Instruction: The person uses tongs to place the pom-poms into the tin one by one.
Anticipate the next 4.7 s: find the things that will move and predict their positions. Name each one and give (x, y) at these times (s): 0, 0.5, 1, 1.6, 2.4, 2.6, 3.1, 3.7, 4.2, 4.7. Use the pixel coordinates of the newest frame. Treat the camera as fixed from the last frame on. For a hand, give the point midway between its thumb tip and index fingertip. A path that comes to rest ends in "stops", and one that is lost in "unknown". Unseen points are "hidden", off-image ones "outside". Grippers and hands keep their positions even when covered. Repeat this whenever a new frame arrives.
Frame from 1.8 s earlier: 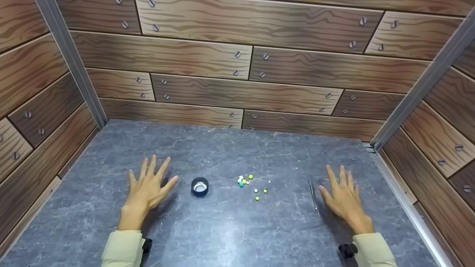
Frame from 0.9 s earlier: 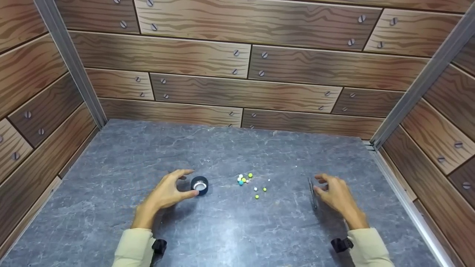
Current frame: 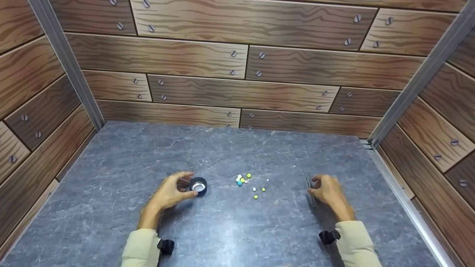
metal tweezers: (311, 193) (311, 192) (310, 189) (309, 184) (293, 179) (292, 179) (288, 180) (286, 182) (284, 184) (281, 186)
right hand: (315, 187) (315, 189) (315, 190) (316, 188) (297, 182) (296, 182) (292, 182) (290, 185) (288, 186) (285, 188)

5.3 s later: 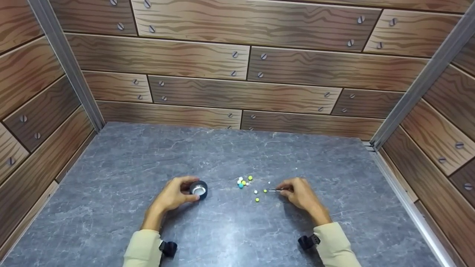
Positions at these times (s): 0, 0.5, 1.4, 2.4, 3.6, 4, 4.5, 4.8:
metal tweezers: (280, 191) (280, 191) (280, 189) (251, 185) (221, 185) (217, 185) (214, 186) (213, 187)
yellow-green pom-pom: (265, 191) (267, 191) (266, 189) (237, 185) (206, 187) (203, 187) stops
right hand: (285, 192) (285, 193) (285, 191) (256, 187) (228, 187) (224, 187) stops

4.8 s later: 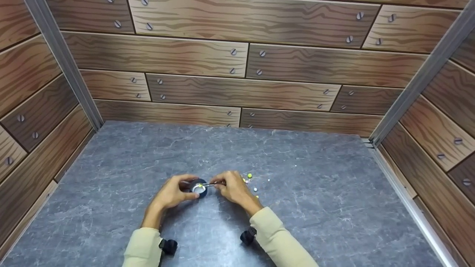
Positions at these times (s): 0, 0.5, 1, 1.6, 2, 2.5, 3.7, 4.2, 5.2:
metal tweezers: (213, 185) (214, 184) (236, 179) (252, 181) (257, 183) (268, 186) (272, 196) (274, 195) (266, 189)
right hand: (221, 186) (223, 185) (240, 181) (253, 184) (259, 185) (269, 188) (274, 197) (276, 196) (269, 191)

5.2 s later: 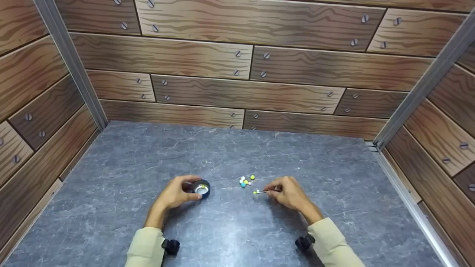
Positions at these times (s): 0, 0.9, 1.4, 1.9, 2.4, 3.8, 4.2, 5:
metal tweezers: (269, 191) (239, 182) (225, 181) (219, 186) (215, 186) (235, 179) (248, 178) (269, 187)
yellow-green pom-pom: (255, 193) (225, 184) (211, 184) (207, 188) (203, 188) hidden hidden hidden
right hand: (272, 193) (243, 184) (230, 184) (224, 188) (221, 188) (239, 181) (252, 181) (271, 189)

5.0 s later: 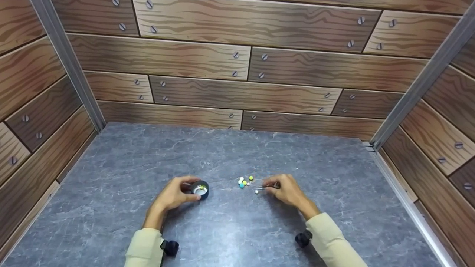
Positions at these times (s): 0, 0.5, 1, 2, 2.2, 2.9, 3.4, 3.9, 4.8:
metal tweezers: (268, 188) (270, 190) (273, 191) (272, 189) (270, 189) (261, 187) (248, 188) (240, 186) (225, 185)
white pom-pom: (257, 191) (256, 191) (259, 192) (258, 190) (256, 189) (247, 187) (234, 188) (225, 187) (210, 185)
right hand: (270, 189) (273, 192) (275, 193) (274, 192) (273, 191) (264, 189) (252, 190) (244, 189) (229, 187)

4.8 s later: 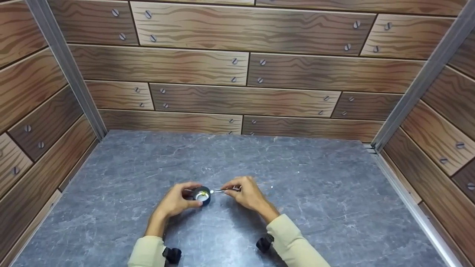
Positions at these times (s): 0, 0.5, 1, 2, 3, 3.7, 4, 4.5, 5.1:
metal tweezers: (226, 191) (220, 190) (218, 193) (218, 193) (244, 193) (262, 192) (263, 190) stops
right hand: (231, 192) (226, 192) (223, 194) (223, 194) (247, 194) (265, 193) (265, 191) stops

